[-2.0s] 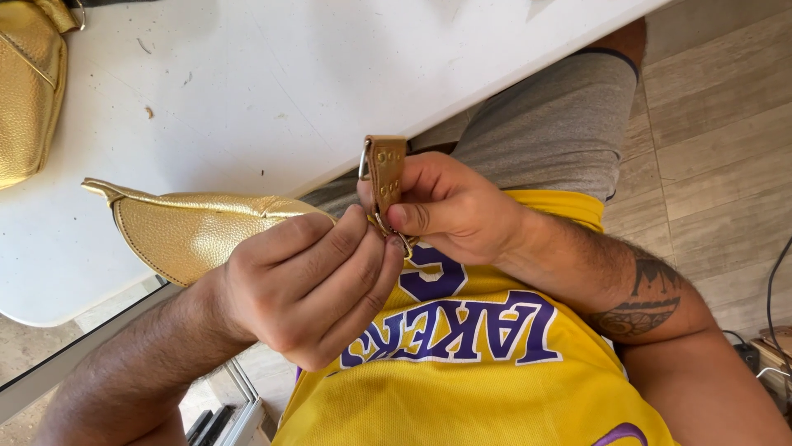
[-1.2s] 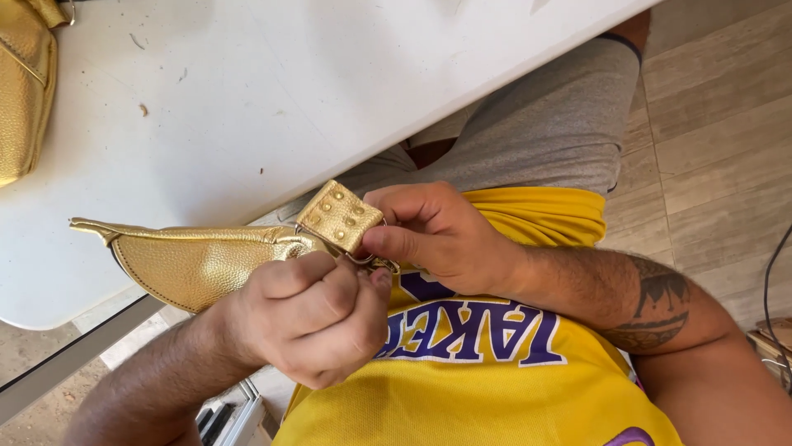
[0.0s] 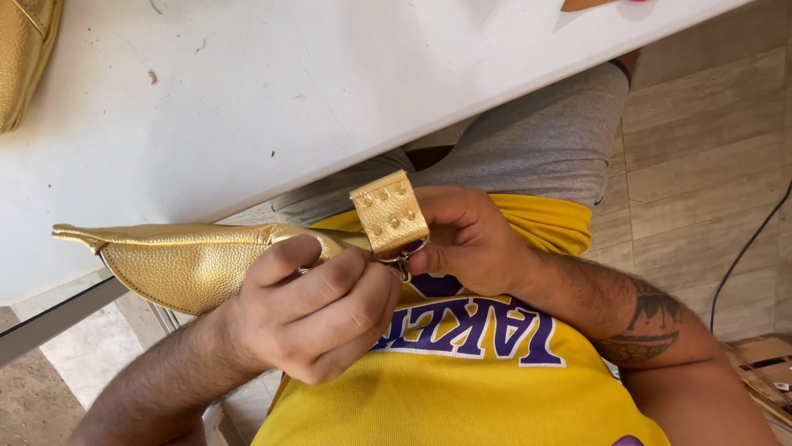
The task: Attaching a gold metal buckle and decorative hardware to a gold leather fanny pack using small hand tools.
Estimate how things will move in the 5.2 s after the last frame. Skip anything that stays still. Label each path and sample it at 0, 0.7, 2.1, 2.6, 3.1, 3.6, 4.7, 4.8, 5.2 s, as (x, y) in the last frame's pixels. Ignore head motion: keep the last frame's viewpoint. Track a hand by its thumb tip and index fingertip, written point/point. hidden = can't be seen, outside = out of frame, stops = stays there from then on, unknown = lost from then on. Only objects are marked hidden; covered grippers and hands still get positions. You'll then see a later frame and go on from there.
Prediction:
gold leather fanny pack: (210, 260) (227, 250) (186, 246) (210, 246) (219, 244) (250, 247) (274, 239) (275, 239) (316, 228)
gold riveted leather tab with buckle and clasp: (390, 213) (358, 226) (394, 200) (376, 222) (399, 209) (427, 248) (472, 276) (475, 276) (479, 279)
left hand: (388, 283)/(388, 289) (399, 276)/(393, 293) (361, 233)/(372, 230) (383, 258)/(378, 265) (386, 262)/(389, 266) (388, 292)/(389, 283) (373, 301)/(387, 285) (371, 291)/(390, 271) (385, 316)/(390, 318)
right hand: (411, 263)/(384, 238) (390, 244)/(385, 251) (389, 222)/(349, 206) (380, 234)/(346, 230) (392, 247)/(346, 206) (401, 273)/(397, 250) (447, 311)/(444, 331) (438, 300)/(442, 329) (462, 317)/(461, 342)

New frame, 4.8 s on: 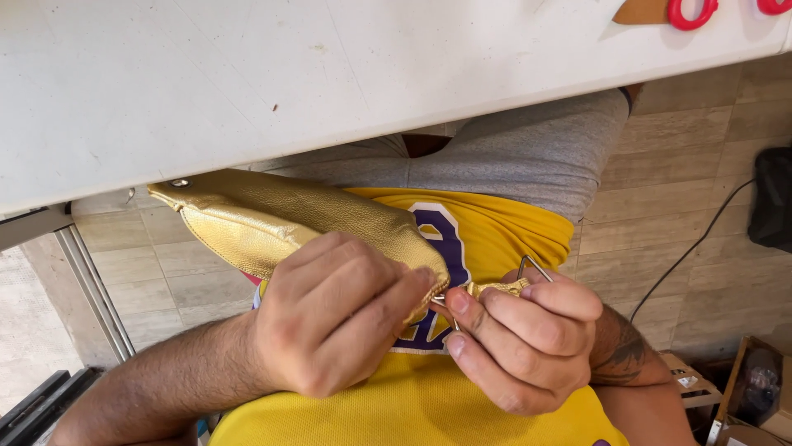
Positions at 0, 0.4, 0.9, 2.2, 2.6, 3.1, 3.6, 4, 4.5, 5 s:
gold leather fanny pack: (297, 221) (340, 213) (336, 217) (297, 200) (290, 205) (281, 217) (287, 210) (293, 208) stops
gold riveted leather tab with buckle and clasp: (501, 290) (507, 293) (469, 273) (502, 234) (500, 228) (491, 224) hidden hidden hidden hidden
left hand: (406, 297)/(424, 275) (415, 326)/(411, 325) (423, 315)/(414, 327) (472, 337)/(460, 232) (490, 311)/(429, 253) (490, 291)/(420, 250) (472, 285)/(452, 224) (471, 260)/(447, 245) (459, 264)/(440, 228) (476, 264)/(458, 206)
right hand: (456, 309)/(460, 342) (484, 332)/(480, 358) (465, 316)/(472, 307) (504, 272)/(504, 273) (484, 237)/(472, 227) (480, 234)/(475, 228) (473, 249)/(463, 228) (484, 244)/(471, 235) (465, 219)/(470, 233) (464, 226)/(470, 221)

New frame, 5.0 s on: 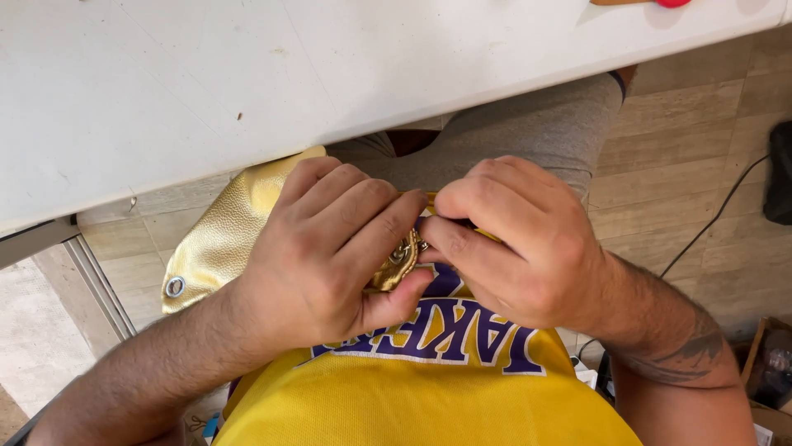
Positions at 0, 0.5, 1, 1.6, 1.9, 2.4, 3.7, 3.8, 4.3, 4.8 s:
gold leather fanny pack: (238, 221) (262, 187) (262, 192) (259, 194) (257, 196) (229, 214) (148, 38) (145, 26) (150, 9) outside
gold riveted leather tab with buckle and clasp: hidden (440, 229) (444, 239) (439, 208) (445, 197) (444, 195) outside outside (480, 15) (480, 12)
black thread snips: outside outside outside outside outside outside outside outside outside (487, 68)
left hand: (430, 274)/(419, 210) (398, 240)/(428, 201) (402, 246)/(422, 200) (400, 223)/(422, 200) (408, 231)/(427, 206) (411, 259)/(386, 248) (452, 50)/(439, 36) (453, 45)/(441, 38) (435, 61)/(429, 40) (439, 53)/(435, 38)
right hand: (420, 232)/(431, 225) (412, 228)/(431, 224) (437, 213)/(426, 208) (432, 211)/(434, 199) (446, 214)/(443, 214) (447, 218)/(432, 231) (517, 20)/outside outside outside (480, 64)/(487, 67)

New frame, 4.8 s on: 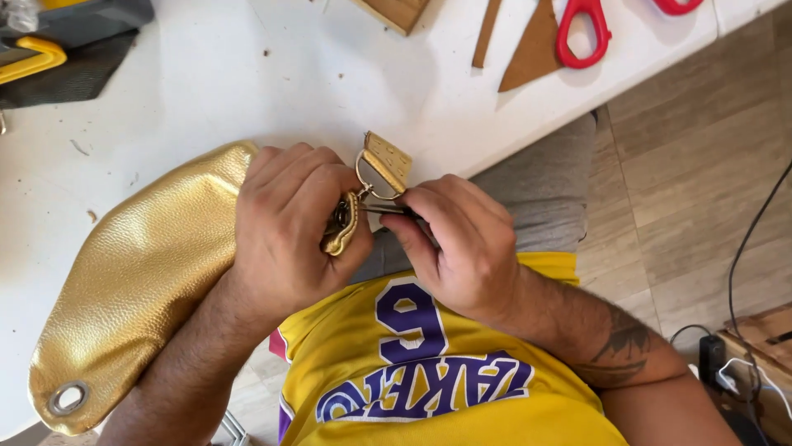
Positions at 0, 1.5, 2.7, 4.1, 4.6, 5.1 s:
gold leather fanny pack: (155, 254) (156, 266) (164, 273) (180, 265) (179, 267) (186, 256)
gold riveted leather tab with buckle and clasp: (385, 164) (403, 254) (420, 178) (433, 169) (485, 185) (487, 171)
black thread snips: (402, 212) (437, 235) (432, 217) (455, 224) hidden hidden
left hand: (360, 208)/(352, 198) (376, 240)/(360, 213) (388, 212)/(360, 203) (414, 214)/(376, 202) (408, 263)/(398, 205) (405, 242)/(386, 180)
right hand: (392, 216)/(404, 208) (414, 249)/(413, 227) (418, 216)/(436, 216) (419, 225)/(431, 223) (437, 229)/(442, 193) (442, 217)/(443, 185)

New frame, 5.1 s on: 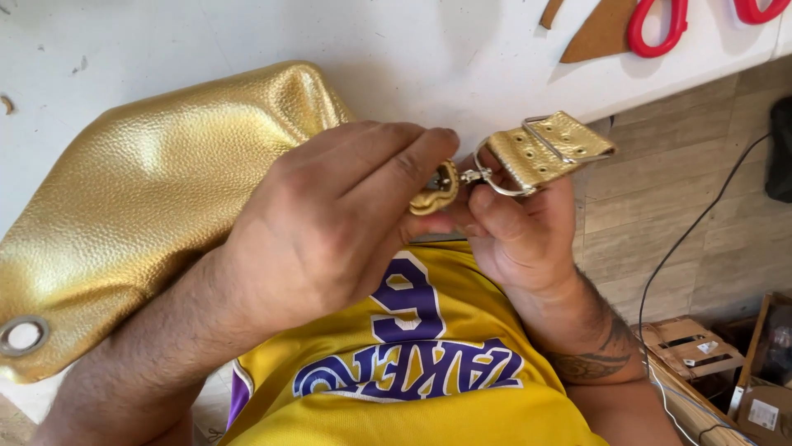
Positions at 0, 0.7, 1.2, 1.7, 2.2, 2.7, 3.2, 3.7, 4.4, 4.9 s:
gold leather fanny pack: (173, 186) (169, 192) (216, 176) (299, 152) (307, 144) (297, 160) (286, 167) (264, 174) (150, 194) (117, 187)
gold riveted leather tab with buckle and clasp: (544, 151) (538, 140) (464, 159) (470, 146) (499, 112) (477, 158) (490, 177) (475, 158) (491, 166) (458, 180)
black thread snips: hidden hidden (493, 197) (471, 187) (483, 198) (538, 188) (501, 197) (499, 203) (542, 246) (491, 237)
left hand: (460, 216)/(451, 137) (455, 211)/(443, 157) (453, 212)/(443, 154) (444, 213)/(423, 145) (457, 223)/(434, 148) (436, 196)/(426, 138) (451, 214)/(436, 137) (474, 250)/(451, 142) (459, 289)/(444, 178) (430, 243)/(410, 200)
right hand: (482, 193)/(484, 157) (468, 187)/(471, 159) (466, 201)/(481, 190) (449, 186)/(468, 176) (457, 202)/(469, 185) (458, 213)/(518, 178) (445, 169)/(483, 143) (442, 184)/(475, 173) (484, 225)/(516, 231) (435, 218)/(451, 218)

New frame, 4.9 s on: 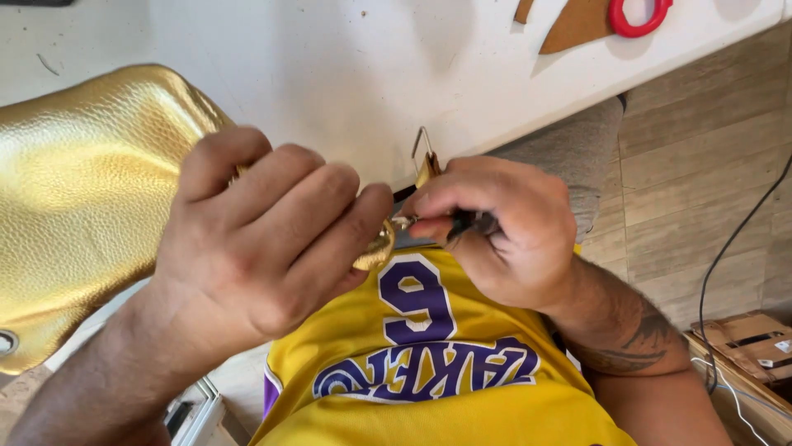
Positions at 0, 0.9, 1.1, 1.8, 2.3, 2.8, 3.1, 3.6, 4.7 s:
gold leather fanny pack: (99, 192) (164, 89) (168, 88) (150, 99) (166, 105) (168, 104) (173, 104) (179, 103) (149, 118)
gold riveted leather tab with buckle and clasp: (428, 170) (444, 221) (435, 214) (386, 126) (360, 71) (386, 92) (373, 151) (392, 148) (471, 165)
black thread snips: (465, 222) (463, 117) (439, 106) (431, 184) (428, 160) (453, 122) (431, 127) (458, 118) (465, 308)
left hand: (386, 228)/(375, 191) (345, 240)/(385, 179) (360, 225)/(375, 186) (359, 219)/(342, 196) (365, 230)/(364, 202) (332, 178)/(339, 137) (324, 182)/(334, 139) (330, 195)/(339, 157) (346, 219)/(343, 218)
right hand: (411, 208)/(423, 206) (402, 175)/(412, 144) (392, 163)/(395, 134) (375, 193)/(365, 154) (367, 160)/(356, 152) (373, 139)/(380, 115) (372, 154)/(377, 135) (379, 172)/(382, 129) (418, 225)/(445, 229)

